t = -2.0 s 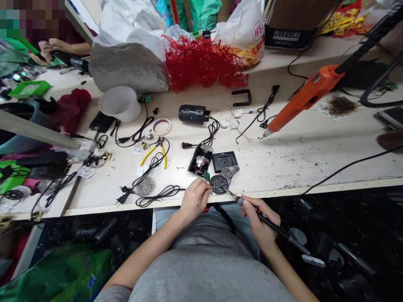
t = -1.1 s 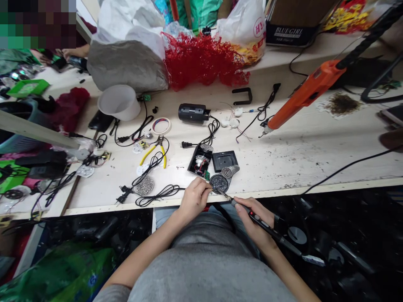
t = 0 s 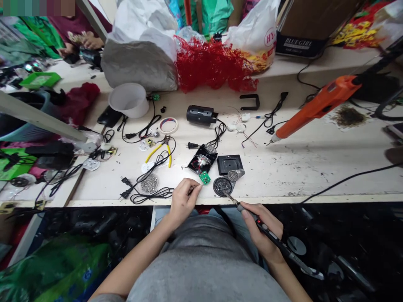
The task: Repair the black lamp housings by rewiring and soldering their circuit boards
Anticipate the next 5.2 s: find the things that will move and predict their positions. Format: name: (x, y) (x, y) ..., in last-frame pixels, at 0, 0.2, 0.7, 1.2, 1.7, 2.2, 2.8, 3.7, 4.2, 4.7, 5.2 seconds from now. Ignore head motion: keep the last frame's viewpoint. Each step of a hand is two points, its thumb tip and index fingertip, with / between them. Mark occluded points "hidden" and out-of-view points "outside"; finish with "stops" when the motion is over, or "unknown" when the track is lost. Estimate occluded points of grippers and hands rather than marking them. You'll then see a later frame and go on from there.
soldering iron: (266, 231) (259, 226) (247, 228) (212, 197) (212, 195) stops
small green circuit board: (205, 178) (199, 178) (200, 180) (197, 179) stops
left hand: (200, 185)/(200, 188) (197, 181)/(194, 185) (197, 181)/(191, 185) (191, 181)/(189, 184) (193, 181)/(190, 184) (195, 182)/(192, 184) (194, 179)/(191, 184) stops
right hand: (244, 211)/(239, 205) (242, 211)/(237, 205) (227, 213)/(224, 199) (208, 184)/(200, 178) (205, 179)/(199, 174) (206, 180)/(200, 174) (206, 180)/(199, 174) (208, 178)/(203, 172) stops

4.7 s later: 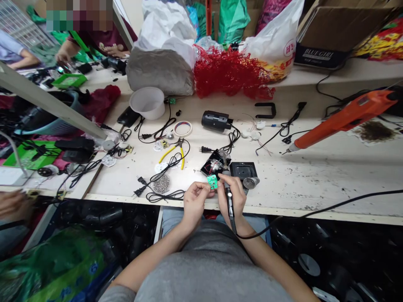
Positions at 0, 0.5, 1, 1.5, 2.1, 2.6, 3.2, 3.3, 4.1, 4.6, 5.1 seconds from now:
soldering iron: (229, 199) (229, 198) (228, 198) (228, 198) (228, 198) (228, 198) (229, 199) (229, 199) (278, 250) (272, 245) (274, 247)
right hand: (222, 182)/(218, 175) (221, 182)/(217, 175) (220, 182)/(216, 175) (220, 182)/(216, 175) (220, 182)/(217, 175) (220, 183)/(217, 176) (221, 183)/(217, 176) (220, 183)/(217, 176) (259, 228)/(253, 218) (253, 223)/(247, 214) (255, 223)/(249, 213)

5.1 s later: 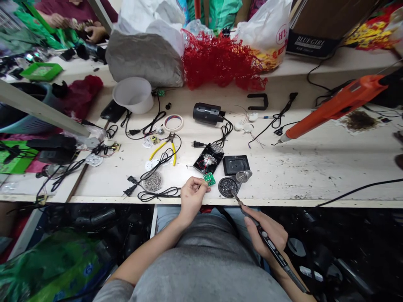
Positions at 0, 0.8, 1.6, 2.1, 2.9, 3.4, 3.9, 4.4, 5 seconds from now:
soldering iron: (265, 238) (247, 234) (247, 232) (245, 231) (249, 231) (262, 243) hidden hidden (393, 172)
soldering iron stand with coil: (229, 186) (229, 186) (229, 186) (229, 186) (229, 186) (229, 186) (229, 186) (232, 189) (276, 168)
right hand: (247, 216)/(241, 207) (231, 214)/(223, 204) (232, 215)/(224, 205) (230, 213)/(222, 205) (235, 216)/(229, 205) (247, 221)/(240, 211) (248, 194)/(243, 192) (268, 182)/(262, 182) (325, 157)/(322, 152)

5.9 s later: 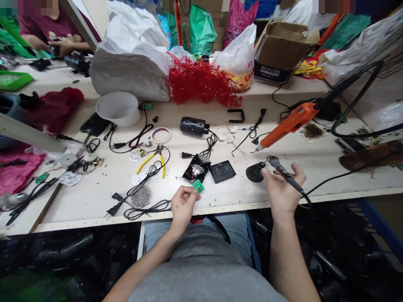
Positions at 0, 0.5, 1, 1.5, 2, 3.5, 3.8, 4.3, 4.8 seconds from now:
small green circuit board: (198, 186) (198, 187) (195, 186) (191, 179) (191, 181) hidden hidden hidden hidden
open black lamp housing: (196, 170) (196, 170) (196, 170) (196, 170) (197, 169) (197, 168) (196, 168) (193, 167) (187, 167)
left hand: (199, 189)/(194, 194) (200, 189)/(195, 194) (196, 191)/(192, 193) (191, 188)/(191, 186) (181, 180)/(184, 178) (187, 180)/(190, 172) (192, 182)/(193, 172) (189, 177)/(189, 172) (184, 174)/(182, 174)
right hand: (261, 168)/(288, 162) (249, 171)/(266, 164) (220, 192)/(218, 189) (197, 186)/(193, 184) (199, 184)/(194, 182) (194, 178)/(192, 182) (195, 178)/(192, 181) (198, 180)/(199, 176) (191, 185)/(190, 180)

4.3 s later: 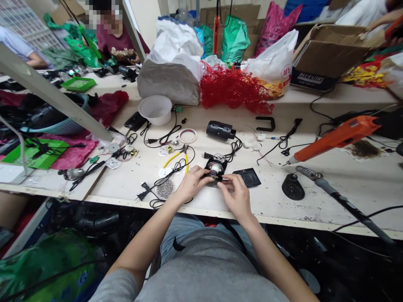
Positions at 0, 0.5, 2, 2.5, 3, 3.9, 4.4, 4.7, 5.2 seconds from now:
open black lamp housing: (216, 169) (211, 167) (6, 172) (56, 168) stops
closed black lamp housing with bracket: (220, 131) (220, 131) (220, 131) (220, 131) (220, 131) (219, 148) (214, 176) (213, 184) (214, 186)
left hand: (211, 178)/(211, 173) (208, 173)/(205, 173) (6, 175)/outside (62, 166)/(46, 174) (100, 139)/(96, 140) (208, 148)/(228, 134) (208, 177)/(224, 173) (208, 184)/(223, 182) (202, 200)/(225, 191)

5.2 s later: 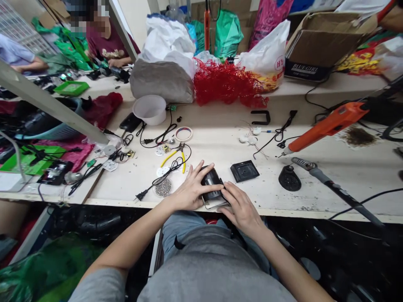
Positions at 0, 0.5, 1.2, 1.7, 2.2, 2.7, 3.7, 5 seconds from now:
orange electric screwdriver: (325, 128) (325, 128) (325, 128) (325, 128) (303, 128) (271, 157) (232, 187) (226, 154)
left hand: (200, 196)/(221, 186) (216, 210)/(214, 176) (210, 208)/(199, 165) (202, 200)/(204, 164) (209, 193)/(217, 169) (216, 191)/(212, 170) (210, 186)/(211, 168) (215, 191)/(208, 172)
right hand: (221, 204)/(220, 188) (214, 202)/(216, 200) (215, 170)/(209, 169) (279, 143)/(289, 138) (287, 132)/(304, 116) (315, 166)/(239, 143) (214, 191)/(201, 177) (249, 163)/(207, 149)

